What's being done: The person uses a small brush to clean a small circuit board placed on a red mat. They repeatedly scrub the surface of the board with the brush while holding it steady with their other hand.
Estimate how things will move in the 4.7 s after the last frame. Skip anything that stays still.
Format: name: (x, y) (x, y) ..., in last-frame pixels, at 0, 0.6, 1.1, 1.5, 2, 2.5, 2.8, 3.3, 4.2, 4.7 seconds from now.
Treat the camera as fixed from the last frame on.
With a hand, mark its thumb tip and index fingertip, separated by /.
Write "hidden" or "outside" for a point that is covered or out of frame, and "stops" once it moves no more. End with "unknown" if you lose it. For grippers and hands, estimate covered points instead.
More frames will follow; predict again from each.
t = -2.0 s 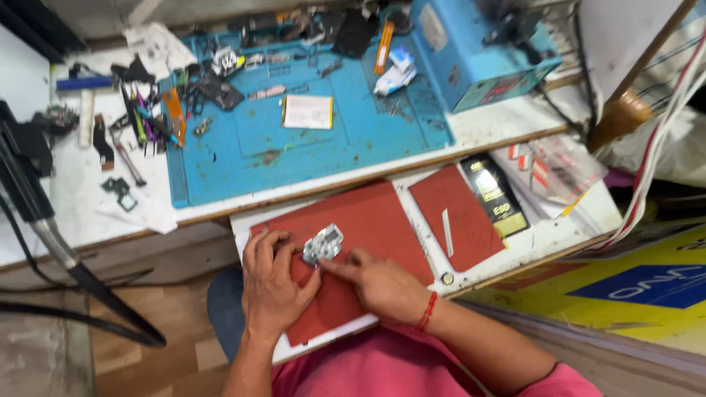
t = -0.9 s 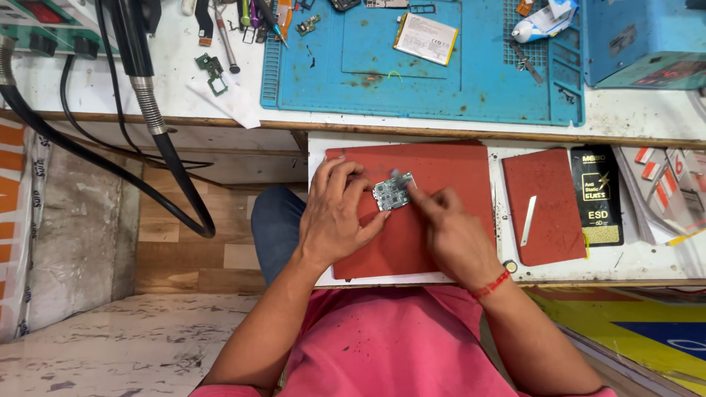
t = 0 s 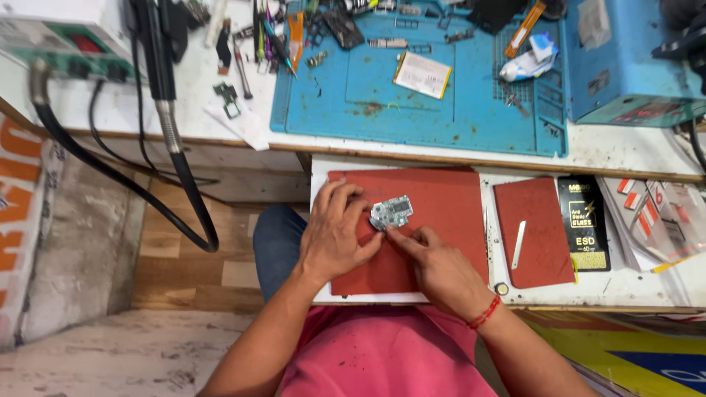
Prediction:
small purple brush: (384, 225) (398, 207) (397, 214) (390, 222) (390, 228) (384, 223) (399, 211) (404, 207) (388, 223) (409, 207)
right hand: (428, 252)/(396, 223) (429, 245)/(400, 212) (425, 248)/(398, 215) (428, 245)/(400, 216) (430, 252)/(402, 220) (415, 249)/(389, 219) (425, 253)/(398, 220) (429, 249)/(405, 219) (421, 251)/(396, 223) (435, 236)/(418, 209)

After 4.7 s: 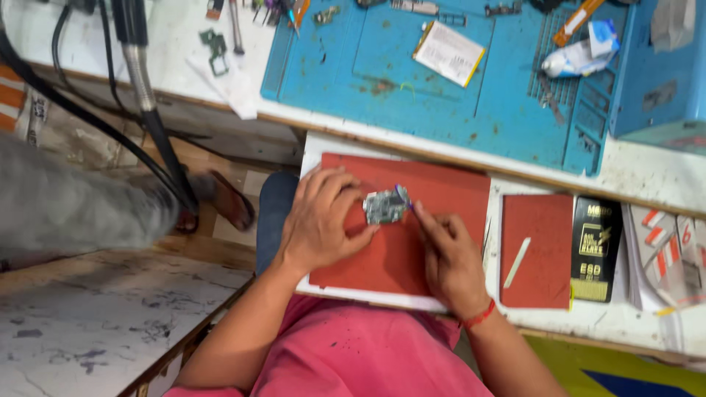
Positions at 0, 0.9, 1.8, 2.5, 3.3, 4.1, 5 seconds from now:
small purple brush: (406, 198) (412, 190) (394, 199) (394, 199) (387, 219) (394, 191) (385, 220)
left hand: (370, 225)/(357, 193) (379, 224)/(365, 197) (382, 222)/(359, 199) (384, 223)/(365, 202) (381, 229)/(359, 209) (371, 227)/(353, 201) (365, 238)/(356, 206)
right hand: (429, 235)/(415, 204) (445, 236)/(416, 201) (430, 233)/(398, 201) (442, 225)/(400, 197) (441, 231)/(395, 207) (430, 220)/(404, 194) (422, 261)/(398, 222)

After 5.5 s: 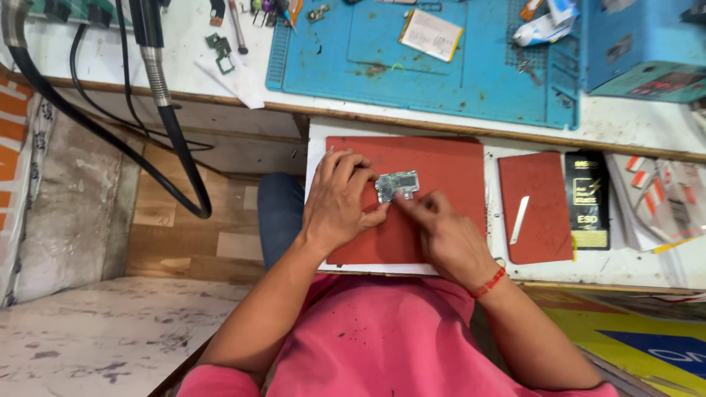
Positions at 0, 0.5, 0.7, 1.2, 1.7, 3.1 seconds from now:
small purple brush: (394, 193) (395, 196) (412, 185) (403, 189) (395, 196) (425, 167)
right hand: (428, 216)/(404, 186) (437, 221)/(409, 192) (442, 214)/(417, 182) (436, 221)/(412, 187) (439, 222)/(410, 190) (449, 207)/(433, 176)

